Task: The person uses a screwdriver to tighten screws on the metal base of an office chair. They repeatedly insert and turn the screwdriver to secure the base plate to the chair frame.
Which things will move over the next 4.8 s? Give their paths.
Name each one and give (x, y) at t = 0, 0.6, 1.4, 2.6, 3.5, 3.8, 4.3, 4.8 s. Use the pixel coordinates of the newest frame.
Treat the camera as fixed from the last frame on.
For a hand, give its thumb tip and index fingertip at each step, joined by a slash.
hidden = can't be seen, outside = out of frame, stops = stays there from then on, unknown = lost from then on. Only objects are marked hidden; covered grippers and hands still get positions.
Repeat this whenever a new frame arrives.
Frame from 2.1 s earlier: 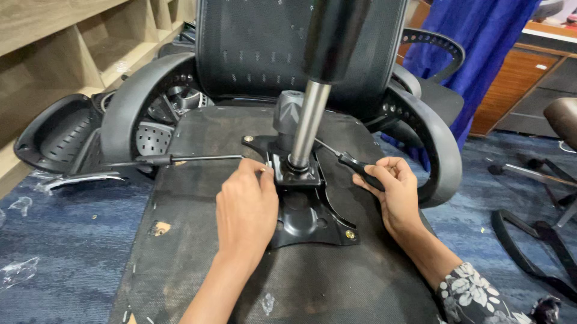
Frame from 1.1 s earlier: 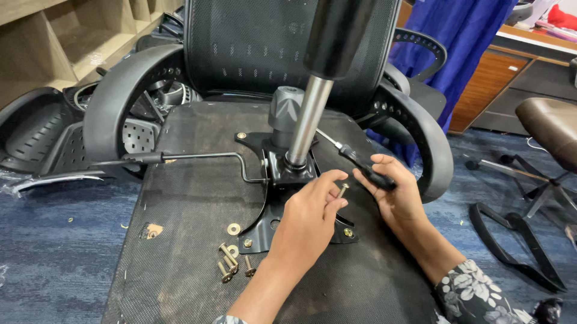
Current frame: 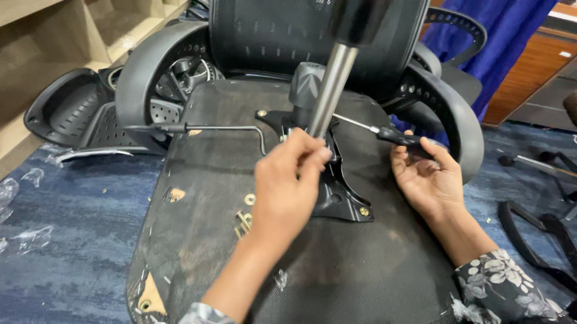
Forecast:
black-handled screwdriver: (388, 134) (402, 143) (425, 136) (476, 183) (523, 153) (534, 150) (533, 141) (514, 131)
gold screw: (296, 167) (217, 171) (221, 178) (427, 204) (418, 192) (422, 194) stops
left hand: (322, 150)/(317, 151) (215, 173)/(223, 156) (222, 180)/(220, 169) (432, 216)/(424, 196) (413, 189)/(422, 178) (416, 192)/(423, 180) (422, 192)/(424, 186) (421, 192)/(426, 186)
right hand: (427, 140)/(413, 136) (431, 131)/(410, 134) (459, 111)/(446, 123) (518, 170)/(493, 174) (558, 139)/(556, 134) (575, 129)/(575, 131) (559, 123)/(560, 115) (536, 116)/(566, 85)

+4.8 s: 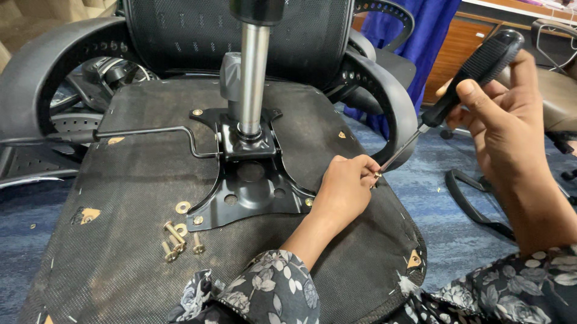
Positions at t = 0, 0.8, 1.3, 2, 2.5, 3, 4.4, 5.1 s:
black-handled screwdriver: (448, 103) (435, 99) (427, 96) (423, 95) (421, 92) (423, 93) (431, 96) (435, 97)
right hand: (465, 84)/(488, 51) (450, 81)/(486, 34) (452, 75)/(484, 28) (457, 56)/(473, 13) (444, 63)/(462, 30) (444, 62)/(463, 23) (465, 54)/(477, 31) (468, 63)/(490, 37)

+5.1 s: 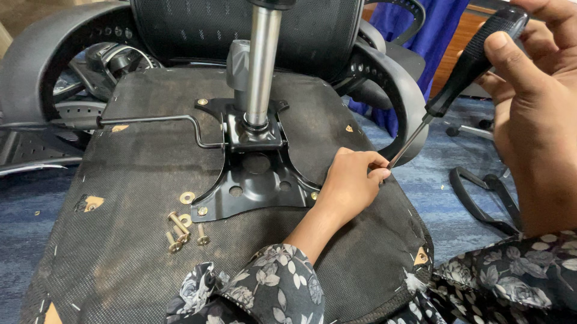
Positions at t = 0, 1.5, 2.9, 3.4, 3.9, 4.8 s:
right hand: (491, 52)/(517, 23) (481, 52)/(502, 12) (475, 65)/(512, 22) (513, 30)/(497, 1) (488, 40)/(508, 17) (499, 36)/(510, 15)

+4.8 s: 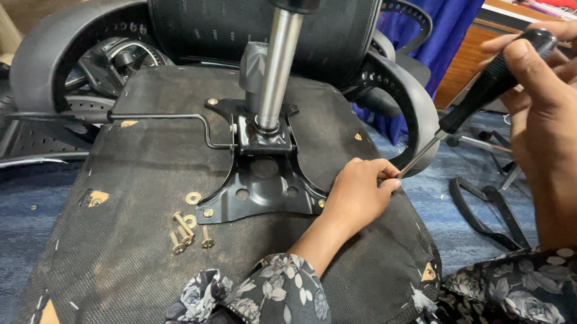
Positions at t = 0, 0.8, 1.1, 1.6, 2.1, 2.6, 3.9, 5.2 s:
black-handled screwdriver: (472, 103) (345, 152) (359, 134) (468, 88) (457, 101) (460, 103) stops
left hand: (399, 182)/(396, 176) (386, 187)/(385, 176) (397, 186)/(393, 185) (391, 183)/(394, 171) (394, 185)/(395, 179) (393, 184)/(394, 177) (397, 181)/(399, 179) (400, 182)/(394, 181)
right hand: (518, 56)/(530, 36) (339, 159)/(336, 142) (365, 139)/(358, 130) (472, 89)/(462, 71) (455, 103)/(455, 98) (448, 110)/(463, 86) (465, 110)/(444, 91) (437, 127)/(443, 105)

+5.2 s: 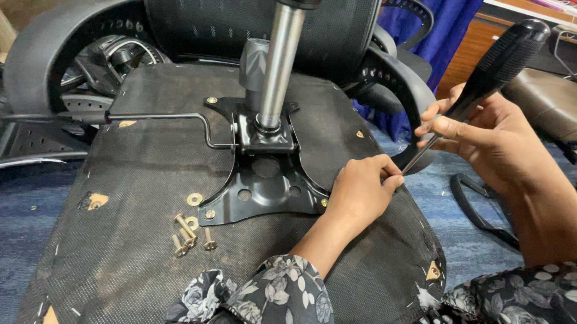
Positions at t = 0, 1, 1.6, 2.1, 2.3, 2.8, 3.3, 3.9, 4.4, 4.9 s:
black-handled screwdriver: (469, 99) (473, 100) (473, 102) (478, 102) (481, 105) (473, 102) (470, 101) (461, 96) (449, 99) (477, 103)
left hand: (403, 179)/(397, 178) (403, 177)/(403, 174) (401, 178)/(399, 174) (399, 178)/(399, 176) (398, 177)/(399, 175) (407, 186)/(399, 175) (399, 177)/(402, 173) (402, 176)/(403, 172) (385, 182)/(402, 167) (403, 177)/(403, 177)
right hand: (441, 123)/(447, 100) (461, 122)/(444, 98) (449, 123)/(449, 110) (467, 120)/(445, 97) (472, 121)/(452, 101) (447, 119)/(451, 109) (461, 120)/(448, 103) (439, 115)/(438, 99) (446, 114)/(437, 101) (447, 121)/(447, 109)

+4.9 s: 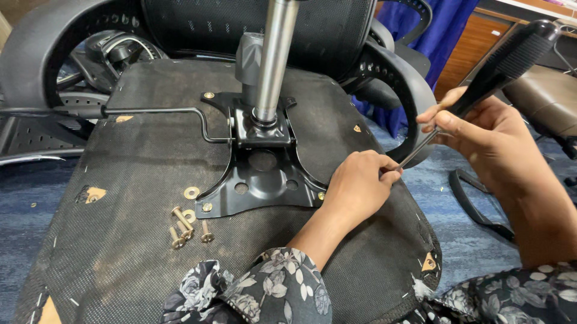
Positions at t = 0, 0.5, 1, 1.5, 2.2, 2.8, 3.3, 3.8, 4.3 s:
black-handled screwdriver: (472, 96) (469, 97) (449, 90) (457, 93) (453, 102) (452, 95) (461, 94) (460, 93) (456, 92)
right hand: (442, 114)/(442, 103) (453, 118)/(436, 101) (433, 112)/(427, 95) (439, 116)/(436, 100) (441, 126)/(433, 102) (445, 121)/(432, 91) (435, 120)/(435, 107) (458, 111)/(440, 89) (430, 115)/(426, 106)

